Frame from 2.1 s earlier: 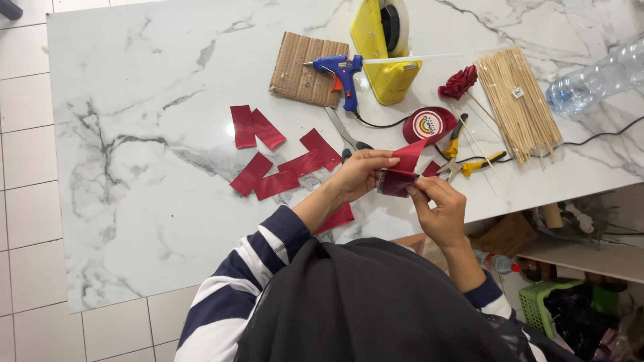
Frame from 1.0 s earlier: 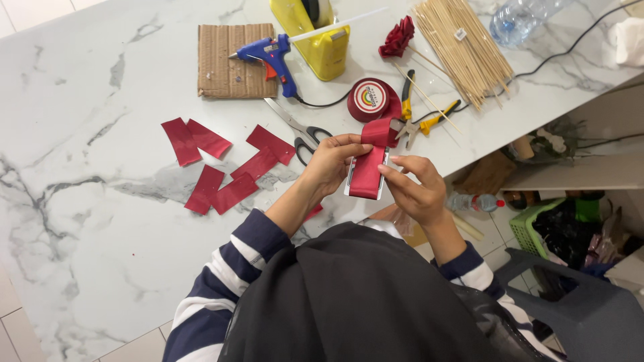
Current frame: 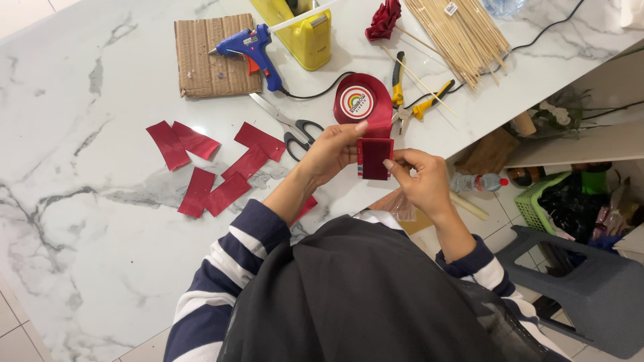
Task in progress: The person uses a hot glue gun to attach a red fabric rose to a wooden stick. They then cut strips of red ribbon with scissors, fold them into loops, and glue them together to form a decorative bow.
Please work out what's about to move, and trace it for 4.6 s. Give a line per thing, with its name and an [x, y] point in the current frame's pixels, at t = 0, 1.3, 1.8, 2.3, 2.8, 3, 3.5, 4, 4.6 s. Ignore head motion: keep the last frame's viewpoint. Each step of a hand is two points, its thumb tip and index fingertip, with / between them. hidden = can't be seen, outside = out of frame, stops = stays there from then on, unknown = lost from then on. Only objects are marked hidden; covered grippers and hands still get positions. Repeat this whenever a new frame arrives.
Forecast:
long red satin ribbon: [375, 156] [280, 172] [297, 163] [322, 158] [320, 157] [325, 173] [339, 164] [354, 166] [348, 160]
small printed card: [374, 159] [281, 178] [298, 176] [322, 163] [321, 165] [324, 183] [344, 181] [355, 170] [348, 164]
left hand: [365, 125]/[379, 134] [269, 144]/[276, 130] [296, 142]/[303, 131] [298, 139]/[313, 131] [309, 136]/[313, 130] [321, 153]/[327, 146] [342, 148]/[347, 144] [344, 142]/[347, 142] [346, 149]/[339, 112]
right hand: [386, 160]/[388, 162] [308, 179]/[296, 186] [313, 170]/[308, 180] [332, 153]/[336, 157] [342, 160]/[333, 147] [332, 173]/[322, 179] [355, 176]/[349, 176] [366, 168]/[364, 167] [361, 170]/[358, 156]

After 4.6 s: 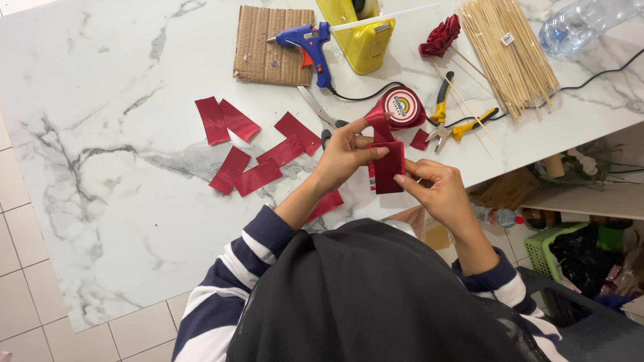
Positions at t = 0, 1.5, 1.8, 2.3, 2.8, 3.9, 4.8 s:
long red satin ribbon: [387, 164] [387, 178] [387, 173] [397, 169] [398, 151] [401, 154] [393, 168]
small printed card: [386, 168] [385, 188] [382, 185] [394, 176] [401, 166] [403, 163] [390, 178]
left hand: [389, 152]/[387, 116] [385, 162]/[392, 155] [390, 155]/[391, 156] [394, 144]/[404, 132] [399, 114]/[406, 105] [403, 142]/[410, 130] [395, 154]/[400, 145]
right hand: [397, 176]/[397, 162] [405, 176]/[394, 180] [405, 176]/[397, 183] [415, 175]/[408, 175] [419, 167]/[413, 167] [414, 160]/[413, 164] [401, 160]/[414, 139]

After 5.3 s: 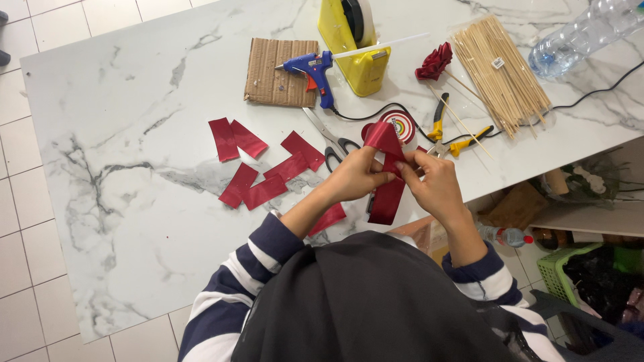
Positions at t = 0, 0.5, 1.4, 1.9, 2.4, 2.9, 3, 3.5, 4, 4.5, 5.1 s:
long red satin ribbon: [387, 184] [382, 167] [377, 165] [374, 167] [360, 153] [359, 154] [358, 155] [360, 158] [360, 161] [348, 148] [341, 130]
small printed card: [384, 197] [382, 174] [378, 171] [373, 173] [361, 160] [359, 162] [359, 163] [361, 165] [360, 167] [349, 155] [341, 133]
black-handled scissors: [330, 139] [330, 139] [330, 139] [330, 139] [330, 139] [330, 139] [330, 139] [315, 121] [320, 131] [395, 180] [368, 179]
short red ribbon strip: [328, 217] [328, 217] [328, 217] [328, 217] [319, 217] [328, 200] [334, 198] stops
left hand: [390, 177]/[389, 164] [383, 147]/[387, 137] [370, 147]/[377, 146] [369, 146]/[374, 145] [352, 131]/[359, 129] [350, 132]/[359, 129] [353, 131]/[361, 128] [356, 136]/[365, 132] [357, 136]/[364, 134] [343, 125]/[349, 122] [330, 108]/[335, 103]
right hand: [395, 164]/[398, 162] [402, 150]/[402, 146] [385, 148]/[389, 154] [382, 149]/[385, 156] [317, 207]/[314, 194] [338, 181]/[343, 176] [344, 181]/[354, 179] [363, 185]/[371, 166] [360, 193]/[374, 183] [403, 201]/[409, 192] [377, 191]/[384, 179]

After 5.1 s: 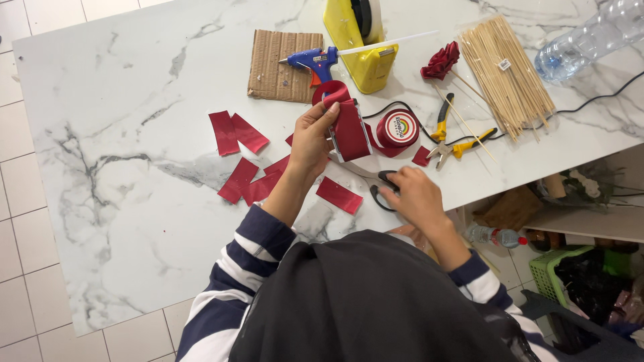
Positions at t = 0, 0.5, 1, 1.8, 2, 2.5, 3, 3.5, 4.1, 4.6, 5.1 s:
long red satin ribbon: [348, 129] [358, 145] [367, 149] [371, 150] [366, 147] [359, 142] [344, 144] [333, 127] [356, 134] [360, 140] [357, 140]
small printed card: [348, 132] [358, 146] [372, 149] [388, 150] [392, 148] [435, 133] [422, 164] stops
black-handled scissors: [373, 179] [382, 186] [382, 186] [382, 186] [382, 186] [382, 186] [377, 179] [404, 191] [392, 190] [381, 190] [383, 197]
left hand: [337, 105]/[343, 101] [357, 123]/[361, 118] [364, 125]/[369, 122] [366, 127]/[373, 124] [360, 126]/[367, 122] [355, 123]/[361, 120] [344, 127]/[349, 127] [326, 107]/[330, 102] [362, 122]/[367, 123] [367, 125]/[370, 129] [363, 125]/[367, 124]
right hand: [380, 191]/[387, 179] [372, 139]/[375, 141] [383, 139]/[385, 146] [391, 139]/[391, 145] [400, 135]/[400, 143] [448, 127]/[447, 132] [390, 205]/[395, 183] [414, 209]/[408, 209] [416, 198]/[400, 218] [401, 186]/[395, 220] [403, 200]/[399, 229]

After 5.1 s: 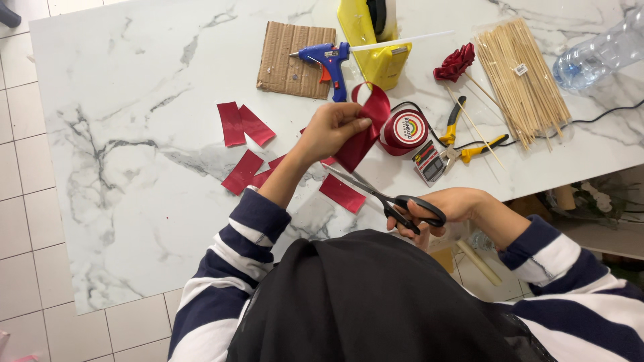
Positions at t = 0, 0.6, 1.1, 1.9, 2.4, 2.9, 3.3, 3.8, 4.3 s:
long red satin ribbon: [362, 138] [344, 113] [351, 126] [372, 143] [374, 149] [377, 129] [341, 95] [358, 117] [358, 115]
black-handled scissors: [383, 198] [418, 154] [420, 132] [405, 93] [400, 96] [420, 90] [402, 170] [399, 147] [406, 154]
left hand: [369, 124]/[373, 122] [325, 93]/[327, 88] [336, 115]/[339, 109] [331, 128]/[334, 103] [365, 147]/[364, 155] [362, 130]/[362, 135] [335, 103]/[343, 106] [349, 122]/[356, 124] [345, 121]/[349, 130]
right hand: [405, 201]/[400, 231] [380, 197]/[393, 184] [351, 137]/[379, 137] [382, 146]/[391, 122] [385, 148]/[391, 123] [382, 145]/[400, 115] [456, 200]/[373, 207] [473, 149]/[381, 197] [460, 159]/[414, 200]

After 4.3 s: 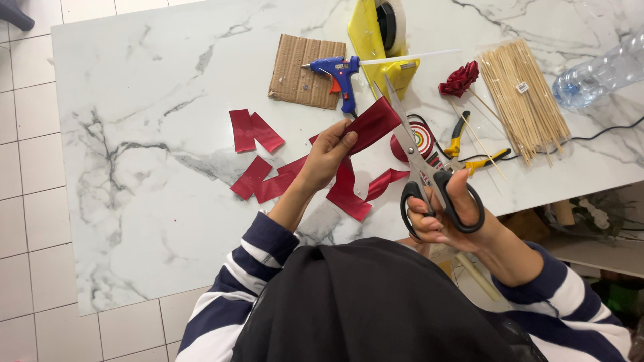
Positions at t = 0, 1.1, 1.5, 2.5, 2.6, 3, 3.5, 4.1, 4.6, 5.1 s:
long red satin ribbon: [370, 126] [379, 141] [383, 143] [352, 107] [348, 101] [360, 104] [364, 111] [372, 124] [376, 160] [352, 143]
black-handled scissors: [418, 163] [418, 166] [424, 166] [421, 170] [411, 181] [399, 174] [380, 188] stops
left hand: [357, 131]/[361, 140] [366, 148]/[366, 159] [369, 151]/[366, 163] [337, 121]/[347, 118] [332, 117]/[341, 115] [342, 120]/[346, 125] [349, 125]/[353, 129] [349, 141]/[365, 120] [384, 115]/[363, 124] [345, 88]/[332, 116]
right hand: [468, 170]/[421, 209] [465, 178]/[416, 213] [477, 179]/[416, 213] [419, 187]/[426, 184] [413, 193]/[427, 180] [404, 183]/[413, 175] [376, 151]/[377, 137] [368, 121]/[380, 126] [374, 152]/[379, 149] [354, 157]/[355, 153]

